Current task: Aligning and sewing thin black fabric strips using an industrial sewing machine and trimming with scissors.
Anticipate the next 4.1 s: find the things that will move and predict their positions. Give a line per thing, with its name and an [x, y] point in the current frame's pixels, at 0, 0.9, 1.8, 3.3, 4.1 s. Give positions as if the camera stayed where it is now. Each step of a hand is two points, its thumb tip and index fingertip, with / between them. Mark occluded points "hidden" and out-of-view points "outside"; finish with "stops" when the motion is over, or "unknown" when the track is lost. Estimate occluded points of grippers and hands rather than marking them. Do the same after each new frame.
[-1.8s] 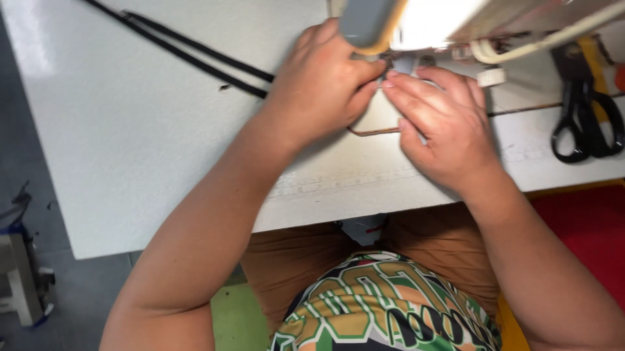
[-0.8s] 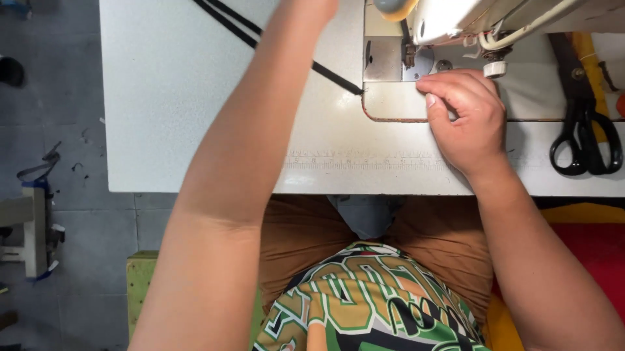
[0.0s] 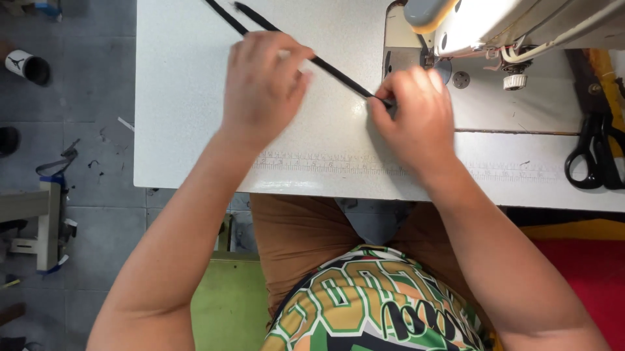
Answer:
thin black fabric strip: [322, 64] [419, 193] [443, 150] [436, 148] [443, 119]
left hand: [316, 76]/[317, 56] [399, 236]/[379, 250] [411, 94]/[420, 86] [416, 114]/[417, 79] [420, 109]/[418, 82]
right hand: [376, 101]/[387, 100] [412, 131]/[422, 122] [414, 125]/[423, 98] [412, 139]/[422, 104] [414, 135]/[421, 98]

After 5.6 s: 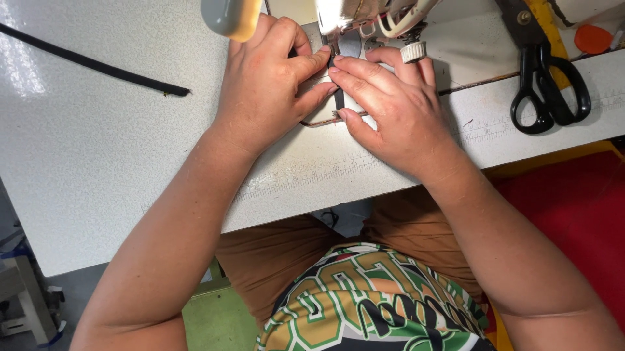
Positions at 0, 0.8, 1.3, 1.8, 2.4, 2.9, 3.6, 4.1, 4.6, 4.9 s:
thin black fabric strip: [86, 61] [86, 61] [86, 61] [86, 61] [162, 158] [327, 132] [378, 178] [364, 178] [357, 163] [352, 155]
left hand: [332, 74]/[326, 58] [331, 74]/[325, 56] [340, 79]/[319, 49] [307, 44]/[301, 36] [206, 128]/[204, 122] [309, 128]/[307, 126] [319, 88]/[326, 105] [343, 135]/[339, 100] [327, 104]/[328, 70] [328, 102]/[323, 61]
right hand: [342, 112]/[331, 73] [343, 108]/[332, 70] [343, 108]/[333, 72] [350, 105]/[340, 70] [343, 106]/[338, 88] [343, 107]/[343, 103] [414, 228]/[394, 219] [368, 218]/[360, 189] [341, 127]/[336, 92] [337, 130]/[335, 89]

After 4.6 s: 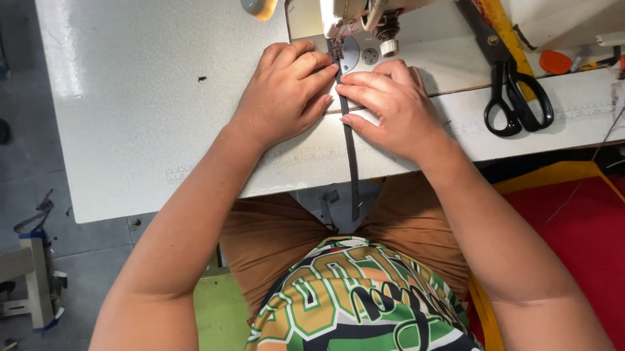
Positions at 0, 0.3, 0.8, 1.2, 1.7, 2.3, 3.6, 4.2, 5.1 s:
thin black fabric strip: [350, 141] [346, 134] [344, 133] [343, 119] [341, 98] [339, 83] [334, 60] [333, 46] [337, 51]
left hand: [330, 97]/[334, 70] [331, 96]/[330, 62] [339, 108]/[332, 61] [342, 108]/[333, 61] [341, 107]/[331, 61] [340, 106]/[330, 61] [341, 107]/[331, 61] [342, 103]/[331, 60] outside
right hand: [341, 118]/[339, 88] [338, 120]/[338, 86] [337, 122]/[338, 84] [338, 118]/[338, 82] [338, 118]/[337, 82] [342, 114]/[336, 81] [340, 110]/[337, 78] [340, 111]/[336, 73] [346, 107]/[342, 82]

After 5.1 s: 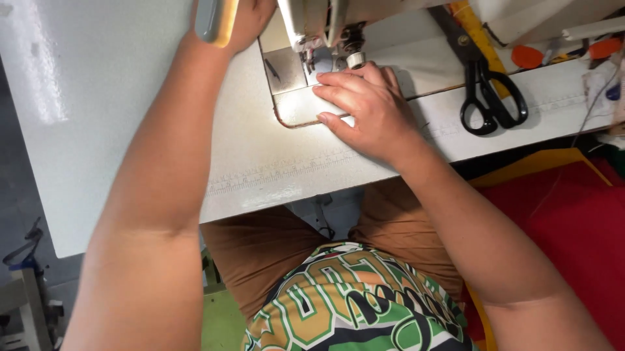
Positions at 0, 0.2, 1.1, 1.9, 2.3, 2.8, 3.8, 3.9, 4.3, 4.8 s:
thin black fabric strip: hidden hidden [198, 209] [203, 276] [203, 276] [203, 276] [203, 276] [203, 276] hidden hidden
thin black fabric strip: [309, 60] [311, 71] [325, 152] [323, 132] [314, 135] [306, 148] [324, 146] [325, 146] [323, 144] [317, 129]
right hand: [321, 117]/[315, 92] [321, 112]/[316, 92] [320, 138]/[316, 112] [326, 121]/[322, 104] [336, 117]/[323, 116] [342, 112]/[331, 114] [313, 135]/[310, 99] [313, 133]/[310, 96] [312, 131]/[310, 90] [311, 136]/[310, 88]

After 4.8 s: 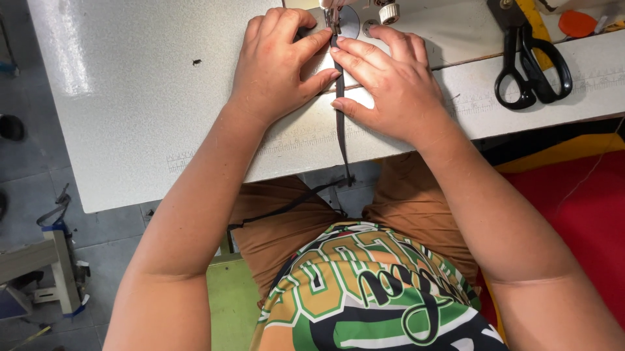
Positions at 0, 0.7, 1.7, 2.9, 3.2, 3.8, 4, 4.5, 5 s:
thin black fabric strip: [291, 206] [291, 206] [291, 206] [291, 206] [297, 152] [310, 136] [314, 132] [316, 128] [302, 129]
thin black fabric strip: [340, 96] [345, 85] [338, 39] [323, 35] [319, 31] [316, 30] [316, 26] outside outside

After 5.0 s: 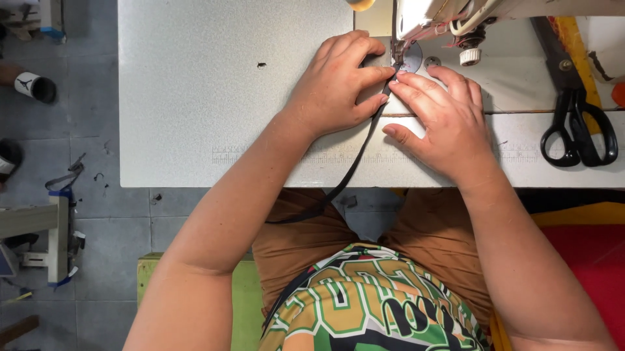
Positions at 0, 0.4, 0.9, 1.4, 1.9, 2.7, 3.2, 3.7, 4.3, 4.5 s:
thin black fabric strip: [363, 147] [375, 139] [382, 140] [392, 121] [399, 118] [405, 100] [400, 86] [400, 70] [398, 59] [396, 54]
left hand: [386, 97]/[390, 73] [388, 98]/[390, 69] [392, 96]/[390, 63] [391, 101]/[393, 60] stops
right hand: [384, 130]/[394, 83] [380, 134]/[395, 80] [380, 130]/[395, 77] [386, 126]/[391, 82] [382, 126]/[393, 82] [389, 119]/[394, 84] [389, 122]/[392, 84] [390, 121]/[392, 84] [394, 117]/[393, 86] [396, 116]/[394, 86]

